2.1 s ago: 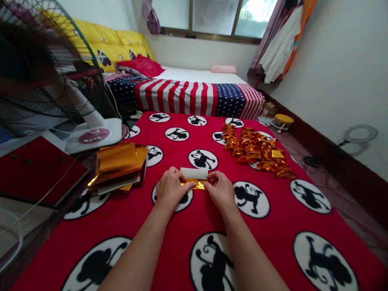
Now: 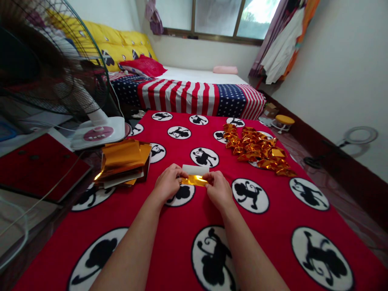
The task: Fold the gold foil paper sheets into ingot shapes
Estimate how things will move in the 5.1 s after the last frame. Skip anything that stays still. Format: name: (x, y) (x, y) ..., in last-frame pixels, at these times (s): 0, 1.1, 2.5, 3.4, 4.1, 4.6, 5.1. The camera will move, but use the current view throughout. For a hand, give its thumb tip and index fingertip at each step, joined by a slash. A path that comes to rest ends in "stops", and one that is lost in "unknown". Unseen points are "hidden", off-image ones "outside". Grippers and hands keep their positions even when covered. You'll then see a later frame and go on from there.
left hand: (180, 179)/(188, 177) (185, 181)/(186, 178) (191, 181)/(185, 179) (181, 180)/(185, 177) (192, 179)/(184, 178) (178, 180)/(183, 179) (171, 177)/(177, 171)
right hand: (209, 185)/(204, 180) (195, 181)/(203, 179) (210, 185)/(204, 180) (194, 181)/(204, 178) (210, 186)/(204, 180) (211, 187)/(204, 180) (211, 191)/(204, 178)

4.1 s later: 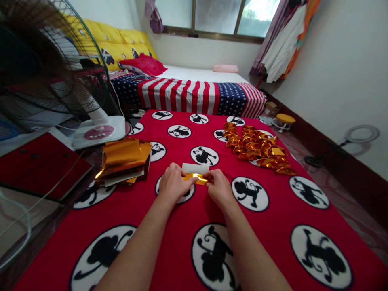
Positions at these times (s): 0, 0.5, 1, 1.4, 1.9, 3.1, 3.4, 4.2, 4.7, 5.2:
left hand: (192, 178)/(184, 176) (178, 179)/(183, 177) (171, 175)/(178, 170) (178, 175)/(187, 166) (184, 172)/(186, 171) (190, 168)/(189, 166) (191, 169)/(190, 167) (192, 173)/(192, 172) (193, 176)/(193, 175) (197, 173)/(200, 171)
right hand: (210, 185)/(204, 178) (211, 185)/(204, 178) (211, 189)/(204, 177) (207, 183)/(205, 175) (207, 183)/(203, 175) (208, 171)/(207, 166) (208, 171)/(206, 167) (206, 173)/(203, 173) (202, 175)/(202, 175) (202, 175)/(205, 178)

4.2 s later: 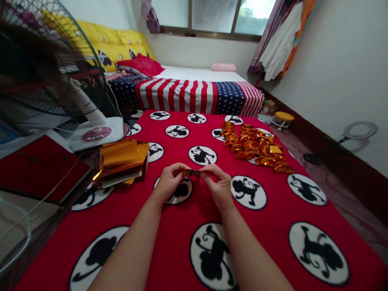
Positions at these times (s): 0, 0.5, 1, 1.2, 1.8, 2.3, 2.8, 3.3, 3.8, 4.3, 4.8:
left hand: (190, 173)/(190, 172) (191, 176)/(191, 174) (194, 173)/(197, 171) (191, 171)/(195, 170) (191, 177)/(196, 172) (187, 178)/(193, 176) (187, 189)/(192, 189) (183, 182)/(188, 171) (185, 190)/(191, 186) (188, 188)/(192, 187) (188, 183)/(188, 185)
right hand: (203, 173)/(200, 173) (199, 175)/(199, 174) (199, 174)/(202, 178) (203, 173)/(202, 174) (202, 173)/(199, 173) (199, 182)/(194, 173) (201, 191)/(194, 184) (198, 191)/(192, 188) (199, 191)/(193, 186) (200, 188)/(194, 186) (200, 187)/(195, 187)

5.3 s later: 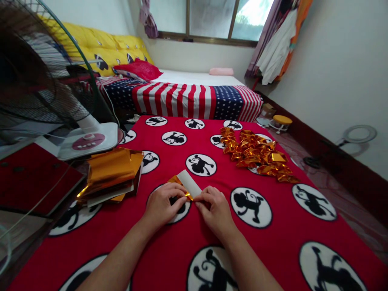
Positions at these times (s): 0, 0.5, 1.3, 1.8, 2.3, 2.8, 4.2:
left hand: (185, 197)/(187, 200) (185, 195)/(186, 200) (185, 194)/(185, 199) (185, 193)/(184, 199) (185, 193)/(182, 199) (186, 192)/(181, 199) (186, 194)/(183, 193)
right hand: (198, 202)/(194, 203) (197, 201)/(195, 203) (196, 198)/(197, 203) (197, 198)/(196, 203) (197, 198)/(197, 203) (196, 198)/(197, 203) (190, 195)/(196, 199)

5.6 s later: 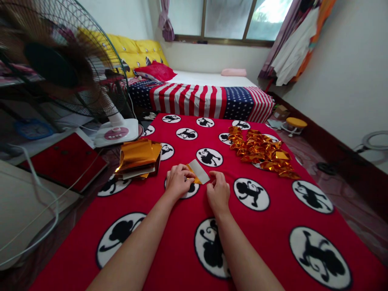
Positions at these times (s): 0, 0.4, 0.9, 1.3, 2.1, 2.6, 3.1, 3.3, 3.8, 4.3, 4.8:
gold foil paper sheet with white backing: (197, 172) (197, 172) (197, 172) (197, 172) (205, 181) (205, 180) stops
left hand: (193, 179)/(194, 178) (193, 179)/(194, 179) (191, 179)/(194, 179) (195, 179)/(194, 178) (197, 185)/(198, 186) (197, 188)/(200, 189) (197, 188)/(200, 189) (197, 188)/(200, 190) (196, 189)/(200, 190) (196, 188)/(200, 190) (197, 186)/(200, 189)
right hand: (213, 184)/(210, 174) (198, 178)/(208, 171) (204, 180)/(208, 170) (206, 176)/(209, 169) (208, 199)/(202, 193) (209, 192)/(203, 192) (203, 193)/(200, 194) (203, 191)/(202, 193) (206, 189)/(205, 193) stops

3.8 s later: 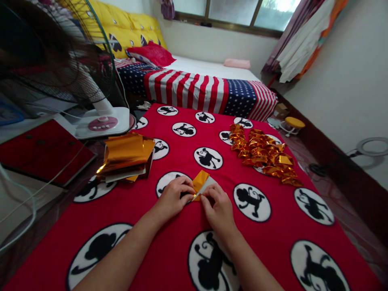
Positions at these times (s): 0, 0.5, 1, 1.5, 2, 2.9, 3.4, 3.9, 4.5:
right hand: (203, 196)/(203, 200) (203, 194)/(204, 199) (204, 193)/(204, 198) (204, 194)/(204, 199) (203, 194)/(203, 199) (204, 194)/(204, 198) (211, 196)/(209, 196) (205, 196)/(208, 193) (205, 196)/(208, 193)

